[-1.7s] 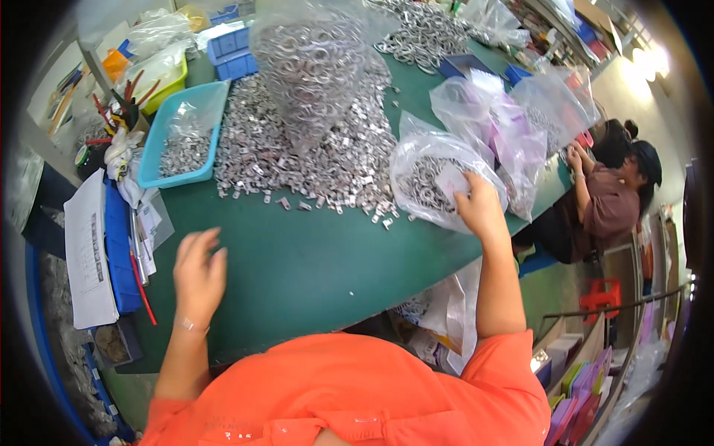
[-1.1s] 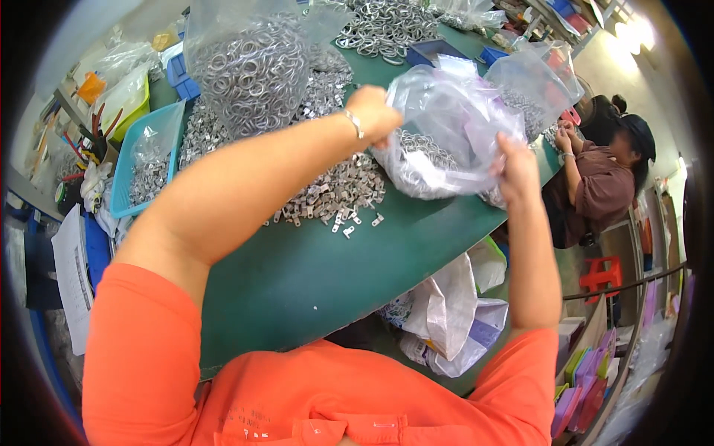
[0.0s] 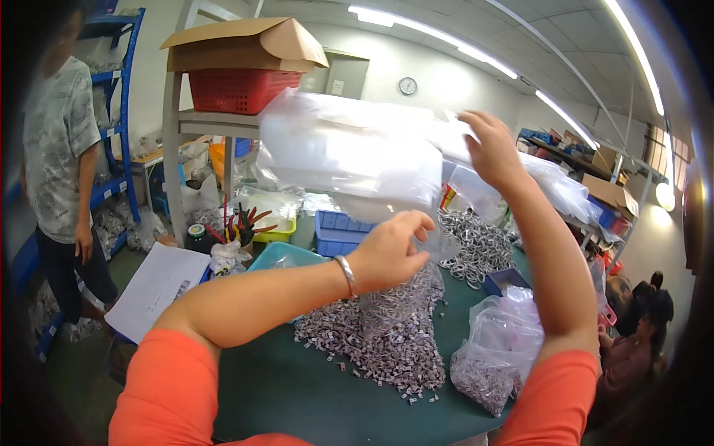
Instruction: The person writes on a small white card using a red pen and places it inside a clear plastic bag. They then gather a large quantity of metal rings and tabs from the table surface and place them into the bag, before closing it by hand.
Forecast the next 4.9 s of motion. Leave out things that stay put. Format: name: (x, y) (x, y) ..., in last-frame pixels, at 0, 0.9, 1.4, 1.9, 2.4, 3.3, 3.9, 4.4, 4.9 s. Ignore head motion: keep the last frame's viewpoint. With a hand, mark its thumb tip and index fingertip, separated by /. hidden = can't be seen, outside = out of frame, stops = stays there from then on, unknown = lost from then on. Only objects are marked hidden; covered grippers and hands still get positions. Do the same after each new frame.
empty clear plastic bag: (444, 132) (546, 68) (604, 235) (554, 276) (530, 288) (371, 340) (492, 293) (471, 324) (471, 324)
empty clear plastic bag: (351, 117) (358, 120) (368, 80) (391, 82) (394, 50) hidden hidden hidden hidden
large clear bag for metal rings: (399, 292) (399, 292) (399, 292) (399, 292) (399, 292) (399, 292) (396, 281) (409, 272) (411, 297)
heap of metal rings: (397, 301) (397, 301) (397, 301) (397, 301) (397, 301) (397, 301) (393, 289) (405, 285) (409, 310)
left hand: (423, 257)/(429, 230) (344, 148)/(350, 122) (336, 51)/(329, 54) (342, 44)/(322, 43) outside (448, 179)/(438, 170) (406, 247)/(381, 224) (405, 239)/(405, 260) (387, 254)/(388, 283)
right hand: (470, 136)/(465, 119) (611, 108)/(622, 100) (623, 121)/(628, 125) (614, 170)/(613, 174) unknown

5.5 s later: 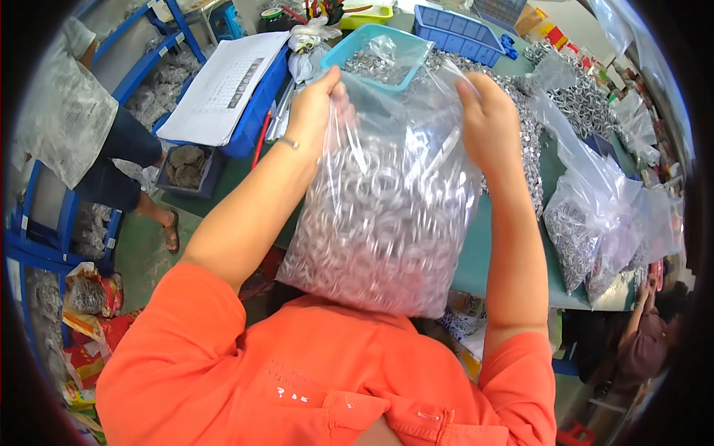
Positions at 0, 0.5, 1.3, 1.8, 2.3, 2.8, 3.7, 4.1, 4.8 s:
large clear bag for metal rings: (385, 206) (389, 207) (391, 153) (403, 18) (389, 67) (406, 147) (446, 84) (472, 152) (490, 217)
heap of metal rings: (382, 229) (387, 218) (392, 158) (361, 52) (367, 106) (368, 157) (403, 145) (376, 150) (390, 164)
left hand: (348, 66)/(349, 96) (329, 152)/(315, 154) (291, 92)/(323, 132) outside (277, 7)/(282, 18) (347, 214)/(274, 99) (399, 108)/(384, 91) (432, 191)/(420, 181) (406, 230)/(419, 220)
right hand: (453, 95)/(449, 91) (453, 132)/(456, 131) (533, 155)/(536, 156) outside (537, 28)/(532, 16) (605, 123)/(591, 116) (490, 108)/(474, 108) (546, 188)/(524, 185) (421, 302)/(440, 269)

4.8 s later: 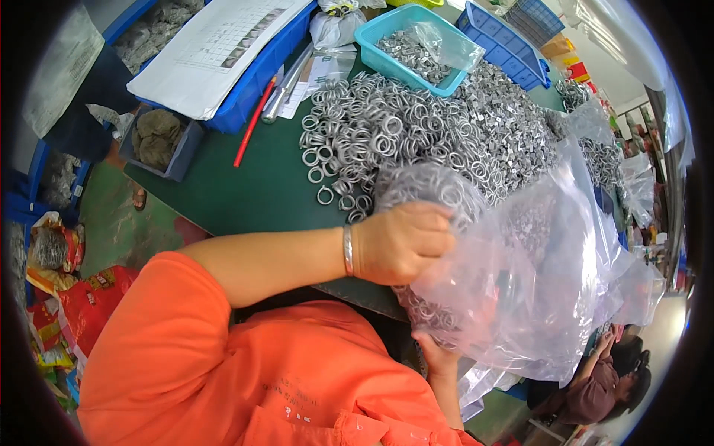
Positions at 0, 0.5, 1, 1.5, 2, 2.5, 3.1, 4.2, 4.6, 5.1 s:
large clear bag for metal rings: (502, 262) (501, 150) (459, 193) (364, 124) (451, 163) (457, 186) (467, 157) (619, 132) (585, 90) (562, 177)
heap of metal rings: (407, 173) (403, 144) (405, 176) (422, 167) (373, 181) (367, 165) (389, 170) (383, 172) stops
left hand: (424, 272)/(441, 265) (452, 188)/(459, 174) (353, 151)/(361, 162) (265, 102)/(281, 102) (328, 129)/(304, 79) (364, 261)/(295, 161) (360, 261)/(300, 164) (353, 264)/(292, 167) (340, 255)/(277, 171) (334, 242)/(280, 161)
right hand: (411, 334)/(438, 304) (485, 200)/(515, 178) (428, 260)/(451, 237) (356, 186)/(371, 155) (454, 193)/(458, 188) (521, 216)/(518, 210) (556, 182)/(543, 182) (655, 197)/(660, 160) (582, 108)/(584, 74) (535, 231)/(538, 224)

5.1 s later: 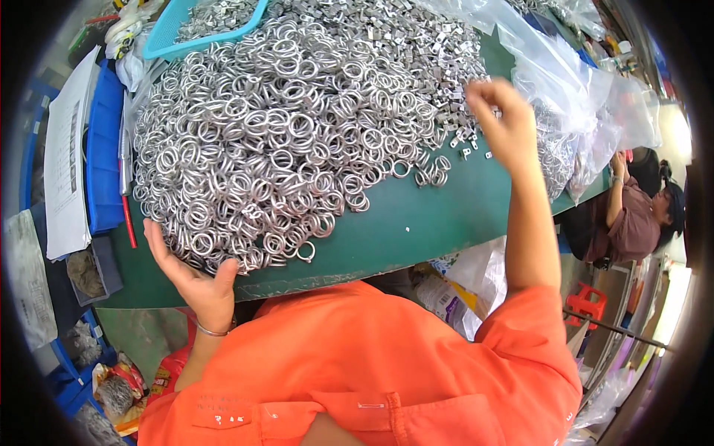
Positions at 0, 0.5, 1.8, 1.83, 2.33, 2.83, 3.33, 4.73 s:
metal ring with tab: (441, 167) (446, 180) (380, 267) (379, 266) (386, 277) (363, 270) (362, 281) (347, 276)
metal ring with tab: hidden hidden (414, 209) (414, 209) (414, 209) (387, 254) (375, 280) (361, 268)
left hand: (236, 257)/(153, 222) (199, 254)/(151, 226) (370, 256)/(381, 248) (369, 255)/(381, 248) (374, 264)/(382, 255) (366, 259)/(374, 241) (367, 271)/(373, 256) (344, 266)/(354, 253)
right hand: (470, 95)/(468, 85) (451, 187)/(453, 183) (387, 267)/(386, 247) (387, 265)/(387, 247) (399, 254)/(397, 248) (395, 252)/(394, 247) (388, 266)/(390, 265) (377, 205)/(373, 200)

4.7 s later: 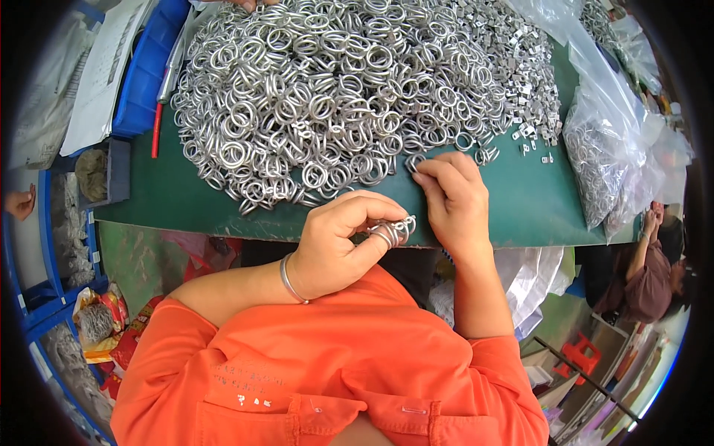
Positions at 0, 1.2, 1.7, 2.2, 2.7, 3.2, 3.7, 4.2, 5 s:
metal ring with tab: (385, 234) hidden (417, 225) (411, 220) stops
metal ring with tab: (403, 229) hidden hidden (424, 223) stops
metal ring with tab: (415, 164) (426, 205) stops
metal ring with tab: hidden (415, 166) (457, 200) (449, 204) stops
metal ring with tab: hidden hidden (482, 156) (482, 156) (496, 169) (487, 194) (465, 199) stops
metal ring with tab: hidden hidden hidden hidden (497, 150) (497, 150) (489, 161) (482, 195) (482, 195)
left hand: (380, 228)/(396, 215) (398, 226)/(406, 211) (406, 223)/(410, 212) (405, 230)/(411, 209) (405, 241)/(418, 204) (402, 236)/(416, 200) (402, 237)/(413, 206) stops
right hand: (428, 173)/(426, 165) (424, 168)/(432, 168) (456, 200)/(489, 185) (455, 207)/(457, 199) (497, 171)/(498, 156) (482, 191)/(477, 184) (494, 161)/(496, 161) (494, 177)/(489, 165) (480, 154)/(482, 155)

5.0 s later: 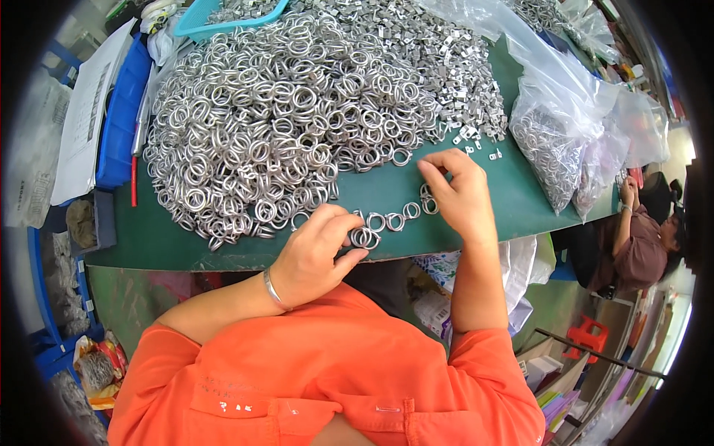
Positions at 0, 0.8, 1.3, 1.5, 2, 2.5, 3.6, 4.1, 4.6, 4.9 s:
metal ring with tab: hidden (374, 233) (361, 218) (360, 214) (369, 208) (369, 234) (343, 229) (340, 239) (334, 238) (345, 221)
metal ring with tab: hidden hidden (398, 168) (407, 170) (396, 200) (383, 224) (352, 227) (355, 236) (351, 235) hidden
metal ring with tab: hidden hidden hidden hidden hidden hidden (392, 210) (383, 232) (377, 227) hidden
metal ring with tab: hidden hidden hidden hidden (372, 184) (372, 184) (372, 184) (372, 184) (387, 192) (395, 217)
left hand: (359, 251)/(362, 224) (375, 249)/(368, 215) (364, 232)/(356, 203) (364, 224)/(360, 198) (374, 218)/(377, 191) (369, 218)/(370, 221) (377, 232)/(372, 221) (378, 247)/(372, 219) (370, 248)/(366, 217) (353, 224)/(349, 205)
right hand: (423, 165)/(426, 166) (390, 225)/(391, 227) (412, 167)/(411, 161) (415, 170)/(414, 166) (405, 200)/(404, 193) (394, 231)/(399, 218) (401, 199)/(397, 194) (396, 218)/(417, 215) (389, 190)/(389, 180) (388, 212)/(395, 201)

